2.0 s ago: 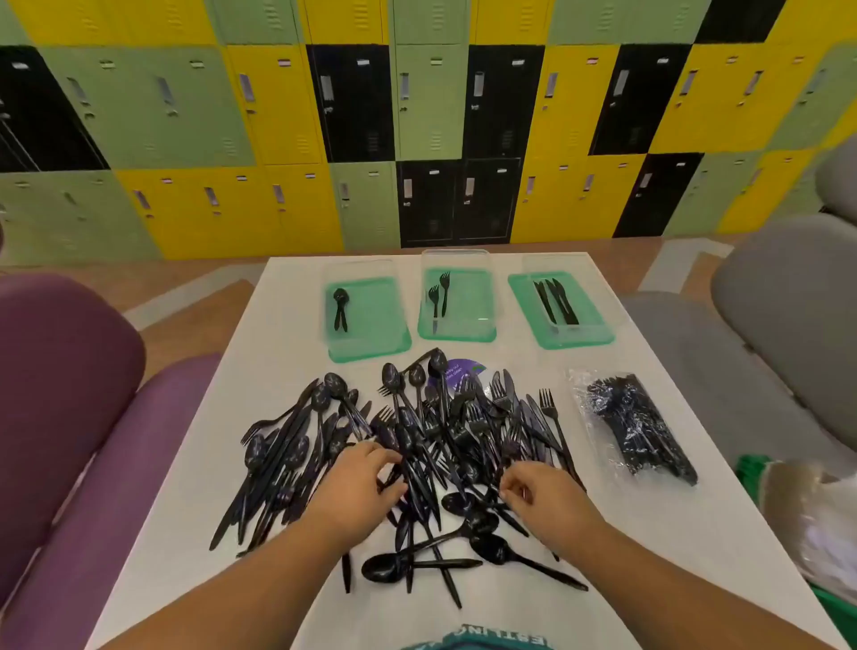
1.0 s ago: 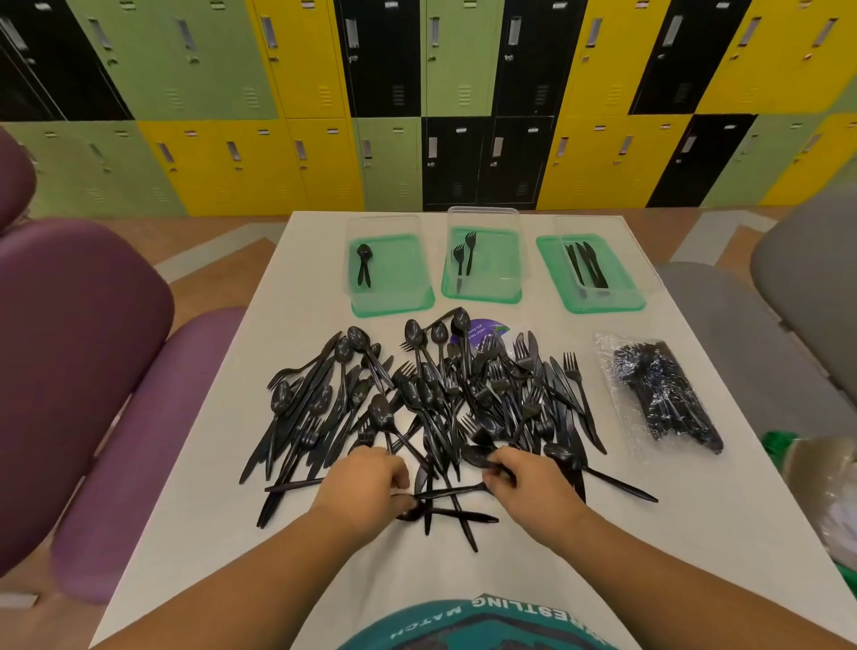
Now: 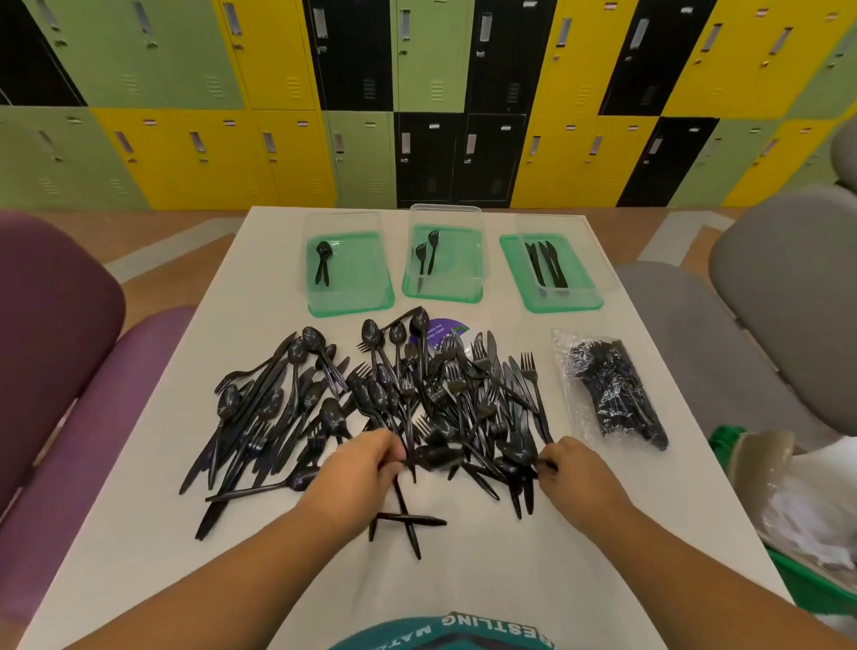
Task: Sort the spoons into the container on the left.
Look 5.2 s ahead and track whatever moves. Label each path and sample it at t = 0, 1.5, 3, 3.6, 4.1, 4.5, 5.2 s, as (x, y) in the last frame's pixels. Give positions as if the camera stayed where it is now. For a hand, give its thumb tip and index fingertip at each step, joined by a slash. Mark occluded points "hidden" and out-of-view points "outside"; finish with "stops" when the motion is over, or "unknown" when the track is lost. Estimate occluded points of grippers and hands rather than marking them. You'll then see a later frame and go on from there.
bunch of black plastic spoons: hidden (315, 486) (333, 412) (333, 411) (338, 408) (345, 413) (346, 392)
bunch of black plastic spoons: (522, 462) (449, 446) (393, 401) (373, 403) (426, 378) (435, 369) (404, 369)
left hand: (398, 454)/(405, 457) (316, 498)/(298, 481) (350, 419)/(333, 431) (357, 424)/(345, 441) (346, 430)/(337, 436) (350, 434)/(339, 440) (357, 401)/(369, 415)
right hand: (542, 463)/(539, 463) (456, 456)/(457, 453) (406, 410)/(410, 419) (383, 426)/(392, 432) (412, 398)/(413, 401) (436, 391)/(431, 396) (395, 395)/(400, 404)

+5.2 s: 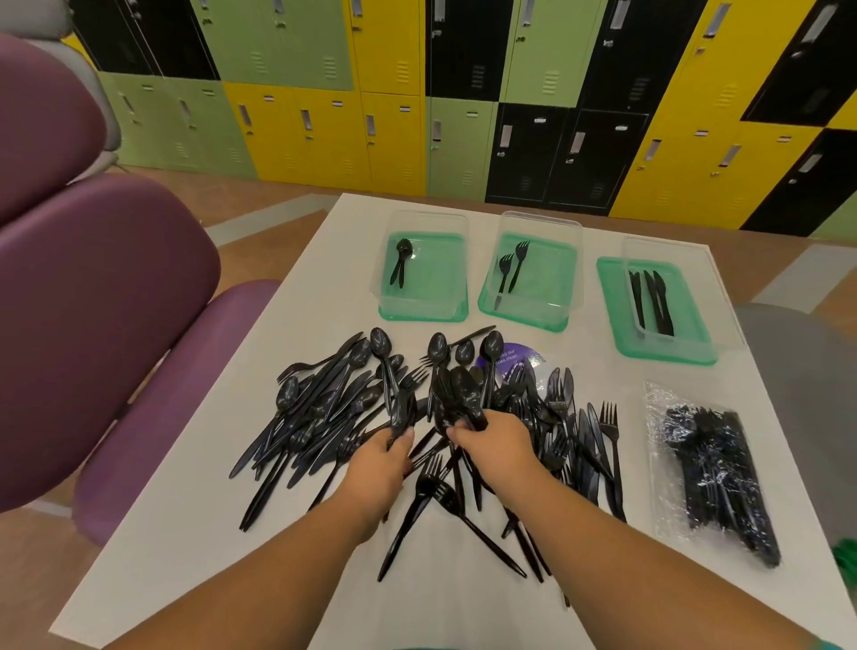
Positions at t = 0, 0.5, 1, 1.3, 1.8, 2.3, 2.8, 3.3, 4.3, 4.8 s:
bunch of black plastic spoons: (400, 414) (428, 403) (412, 423) (409, 426) (392, 422) (369, 406) (337, 348) (381, 329) (394, 344) (407, 354)
bunch of black plastic spoons: (466, 401) (534, 393) (508, 470) (494, 480) (534, 463) (596, 439) (463, 354) (431, 344) (453, 351) (450, 348)
left hand: (409, 427)/(420, 444) (447, 418)/(452, 423) (431, 441)/(428, 457) (423, 444)/(426, 460) (403, 439)/(406, 461) (379, 426)/(381, 436) (347, 371)/(344, 385) (386, 342)/(369, 353) (400, 358)/(406, 372) (432, 360)/(438, 376)
right hand: (451, 427)/(455, 439) (515, 407)/(514, 426) (509, 486)/(519, 485) (493, 489)/(507, 488) (532, 482)/(532, 485) (577, 460)/(576, 461) (459, 377)/(466, 392) (429, 367)/(443, 377) (438, 375)/(441, 381) (427, 362)/(425, 370)

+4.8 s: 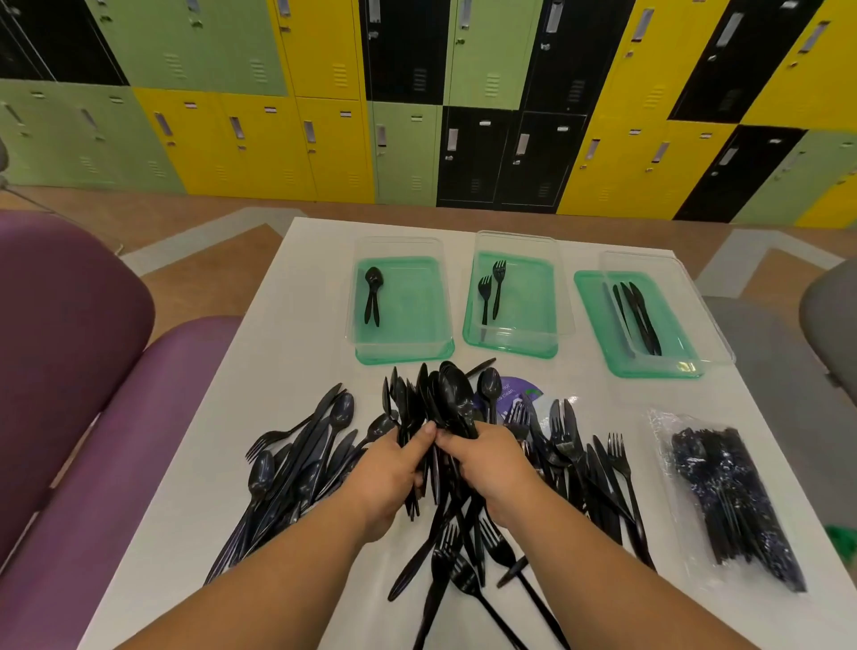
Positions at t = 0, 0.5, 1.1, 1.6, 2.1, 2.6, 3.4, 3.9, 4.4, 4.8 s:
bunch of black plastic spoons: (404, 415) (401, 420) (384, 402) (377, 323) (384, 279) (383, 277) (384, 296) stops
bunch of black plastic spoons: (454, 406) (445, 408) (482, 382) (479, 330) (418, 275) (412, 278) (414, 303) stops
small bunch of black plastic spoons: hidden hidden hidden hidden hidden hidden hidden hidden (349, 440) (338, 474)
small bunch of black plastic spoons: hidden hidden hidden hidden hidden hidden (457, 409) (455, 419) (439, 474) (427, 445)
left hand: (435, 421)/(442, 436) (438, 442)/(442, 449) (402, 421)/(412, 438) (391, 337)/(399, 355) (386, 304)/(385, 314) (385, 312)/(383, 307) (382, 373)/(394, 369) (346, 448)/(348, 437) (360, 445)/(353, 450) (336, 487)/(324, 483)
right hand: (429, 423)/(426, 430) (430, 431)/(430, 451) (481, 409)/(496, 421) (474, 350)/(476, 371) (409, 300)/(406, 301) (405, 307)/(404, 308) (448, 423)/(471, 439) (463, 440)/(471, 452) (442, 495)/(455, 500) (422, 466)/(432, 482)

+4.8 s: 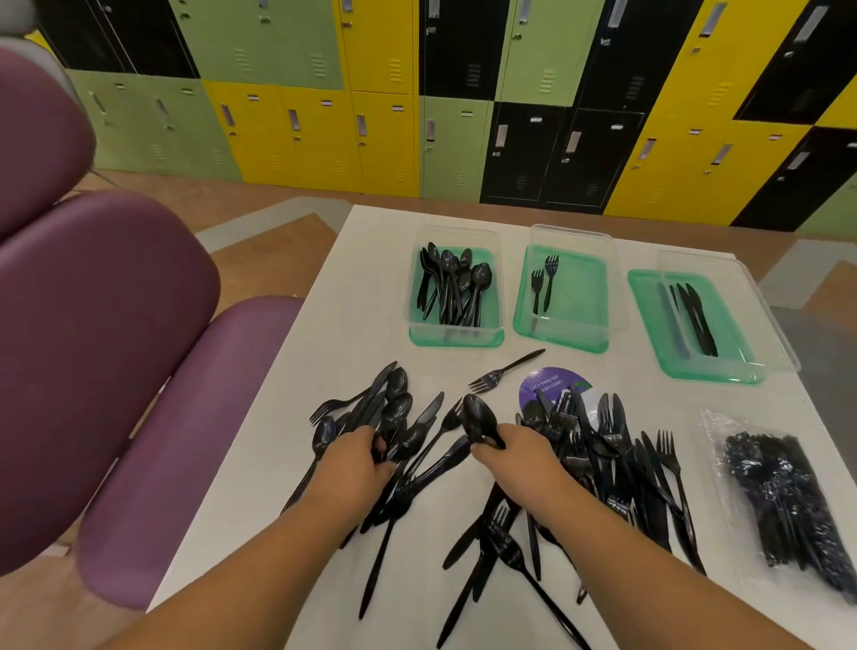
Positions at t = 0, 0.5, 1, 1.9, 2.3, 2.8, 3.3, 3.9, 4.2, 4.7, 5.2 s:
small bunch of black plastic spoons: (394, 442) (414, 440) (325, 400) (333, 440) (353, 471) (349, 442) (373, 424) (441, 372) (461, 383) (492, 405) (461, 403)
small bunch of black plastic spoons: (481, 422) (467, 405) (409, 391) (424, 386) (462, 413) (479, 410) (470, 411) (456, 364) (475, 380) (499, 401) hidden
left hand: (392, 455)/(381, 450) (394, 455)/(386, 475) (312, 428)/(319, 429) (326, 458)/(323, 464) (351, 484)/(338, 485) (343, 460)/(348, 465) (364, 444)/(378, 447) (457, 378)/(472, 393) (466, 391)/(484, 407) (499, 423)/(518, 426) (465, 411)/(478, 421)
right hand: (475, 442)/(483, 457) (463, 417)/(462, 438) (411, 407)/(408, 415) (420, 404)/(427, 424) (454, 422)/(459, 443) (474, 422)/(470, 437) (465, 423)/(463, 443) (448, 396)/(454, 396) (465, 414)/(470, 419) (493, 444)/(483, 437) (526, 427)/(543, 439)

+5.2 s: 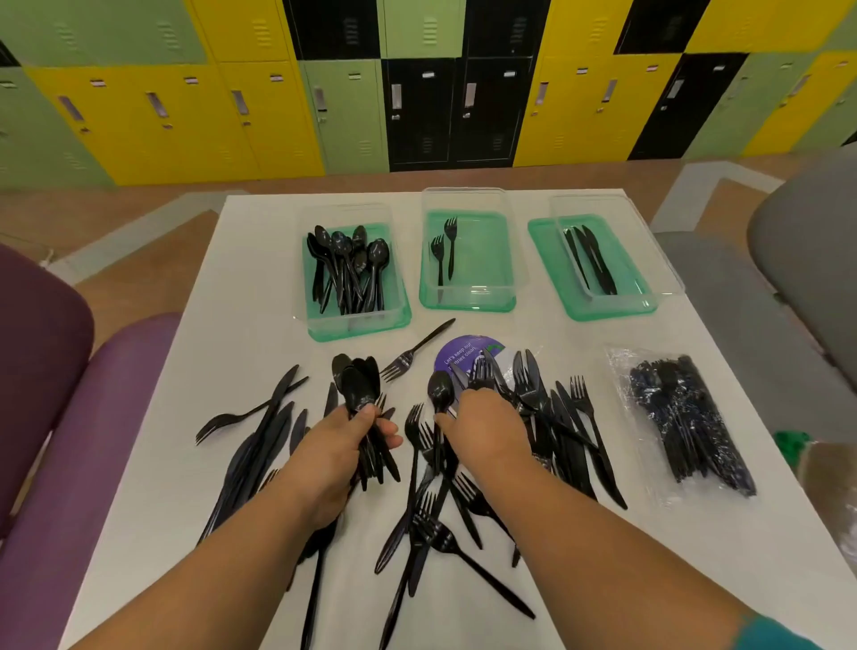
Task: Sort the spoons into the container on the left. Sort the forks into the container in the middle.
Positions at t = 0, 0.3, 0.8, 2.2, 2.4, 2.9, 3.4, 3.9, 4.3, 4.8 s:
small bunch of black plastic spoons: (362, 399) (355, 405) (356, 408) (326, 249) (326, 248) (332, 261) stops
bunch of black plastic forks: hidden hidden hidden hidden hidden hidden hidden (366, 416) (373, 411) (367, 437)
bunch of black plastic forks: hidden hidden hidden hidden hidden hidden (407, 368) (429, 395) (439, 454) (447, 492)
left hand: (368, 407)/(384, 414) (362, 410)/(377, 416) (358, 414)/(374, 419) (341, 277)/(323, 269) (339, 284)/(322, 276) (325, 283)/(321, 263) (307, 418)/(317, 408) (358, 418)/(352, 410) (362, 417)/(357, 422) (367, 441)/(364, 437)
right hand: (441, 405)/(462, 412) (422, 400)/(451, 404) (442, 410)/(455, 422) (437, 361)/(431, 366) (439, 363)/(432, 366) (446, 369)/(436, 371) (432, 362)/(410, 345) (434, 411)/(452, 415) (440, 468)/(462, 471) (457, 505)/(458, 511)

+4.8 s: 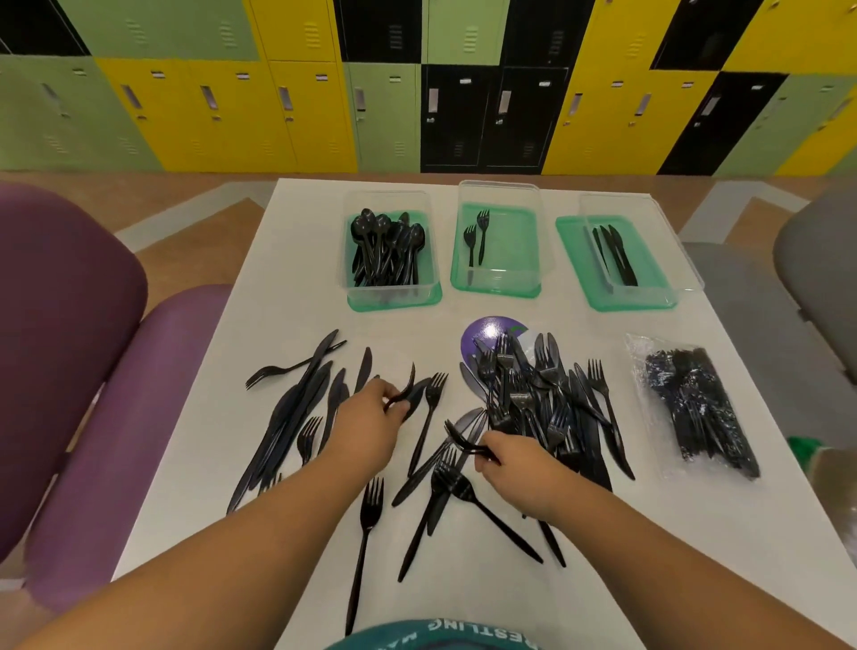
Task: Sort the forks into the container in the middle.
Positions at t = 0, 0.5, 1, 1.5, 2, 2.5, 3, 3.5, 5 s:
bunch of black plastic forks: (400, 391) (432, 390) (447, 385) (368, 459) (365, 494) (426, 474) (315, 468) (262, 508) (309, 426)
bunch of black plastic forks: (470, 445) (473, 488) (467, 486) (469, 498) (518, 457) (510, 446) (518, 445) (522, 445) (484, 426)
left hand: (401, 394)/(397, 392) (438, 408)/(418, 397) (431, 400)/(424, 398) (387, 471)/(360, 467) (364, 507)/(363, 529) (430, 497)/(417, 489) (311, 500)/(312, 501) (281, 519)/(264, 524) (322, 440)/(302, 447)
right hand: (478, 456)/(479, 463) (487, 495)/(489, 497) (487, 494)/(491, 487) (487, 508)/(494, 499) (533, 471)/(526, 474) (512, 470)/(523, 463) (520, 464)/(516, 460) (498, 464)/(510, 457) (493, 438)/(500, 438)

